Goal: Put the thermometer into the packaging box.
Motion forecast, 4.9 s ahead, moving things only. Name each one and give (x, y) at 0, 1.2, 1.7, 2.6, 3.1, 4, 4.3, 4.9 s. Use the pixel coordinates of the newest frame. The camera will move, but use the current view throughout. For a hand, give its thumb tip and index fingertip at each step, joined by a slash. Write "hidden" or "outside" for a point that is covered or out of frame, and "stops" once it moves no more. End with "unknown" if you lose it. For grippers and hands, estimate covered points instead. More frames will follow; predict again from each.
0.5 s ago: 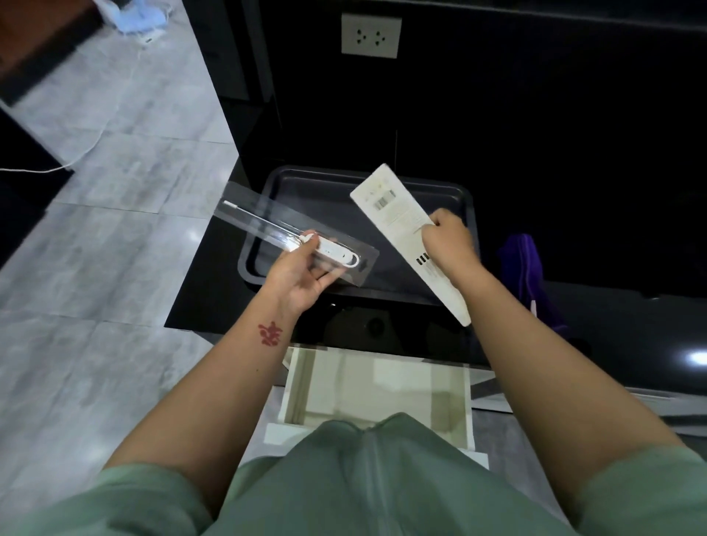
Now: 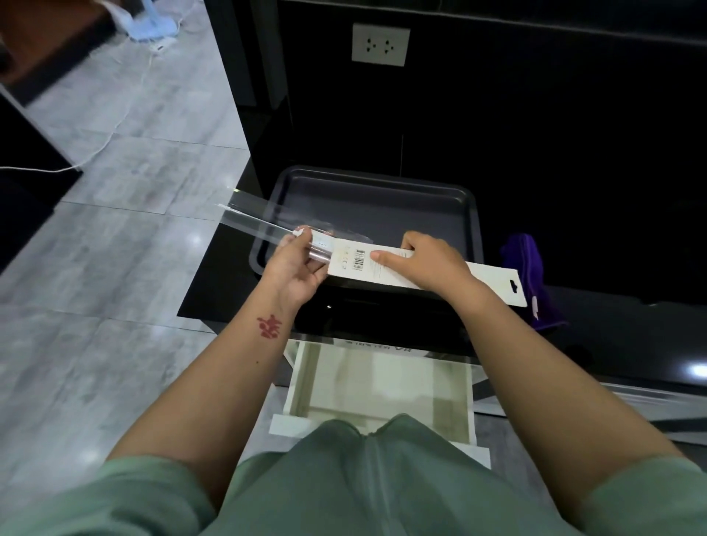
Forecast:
digital probe thermometer in clear plastic blister: (304, 238) (301, 233) (322, 248) (343, 260) (337, 249) (298, 242) (318, 240) (359, 236)
white cardboard packaging card: (425, 272) (425, 271) (427, 284) (444, 286) (433, 261) (393, 244) stops
left hand: (311, 230)/(312, 233) (322, 232)/(327, 237) (327, 232)/(370, 251) (256, 232)/(294, 235) (256, 228)/(286, 226) (277, 236)/(300, 235) (287, 235)/(313, 231) (295, 226)/(320, 232)
right hand: (373, 253)/(407, 261) (378, 241)/(409, 248) (375, 254)/(393, 260) (378, 256)/(411, 261) (408, 220)/(429, 222) (448, 228)/(477, 215) (447, 226)/(467, 216) (446, 221)/(471, 234)

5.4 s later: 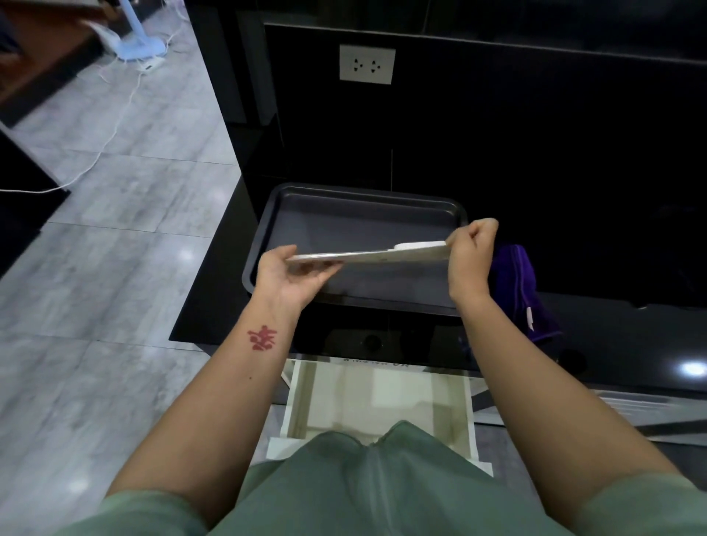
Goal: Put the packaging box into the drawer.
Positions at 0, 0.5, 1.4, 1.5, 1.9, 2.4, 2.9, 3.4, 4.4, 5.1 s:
digital probe thermometer in clear plastic blister: (389, 250) (372, 266) (389, 352) (386, 378) (386, 435) (384, 407) (378, 411) (379, 416) (379, 428) hidden
white cardboard packaging card: (378, 256) (363, 272) (384, 360) (381, 384) (380, 437) (380, 410) (375, 414) (376, 416) (377, 430) hidden
white drawer: (379, 410) (379, 410) (379, 410) (379, 410) (379, 410) (379, 410) (379, 410) (379, 410) (384, 426) (393, 389)
left hand: (302, 245)/(310, 248) (295, 249)/(290, 233) (341, 360)/(334, 330) (349, 389)/(340, 353) (364, 446)/(355, 406) (370, 410)/(358, 390) (372, 411)/(359, 398) (364, 416)/(347, 398) (326, 429)/(332, 427) (322, 359)/(331, 361)
right hand: (456, 239)/(463, 237) (385, 295)/(406, 247) (431, 383)/(426, 336) (428, 410)/(422, 360) (425, 470)/(423, 414) (413, 435)/(415, 391) (407, 429)/(403, 386) (413, 417)/(420, 386) (445, 383)/(461, 348) (442, 385)/(461, 348)

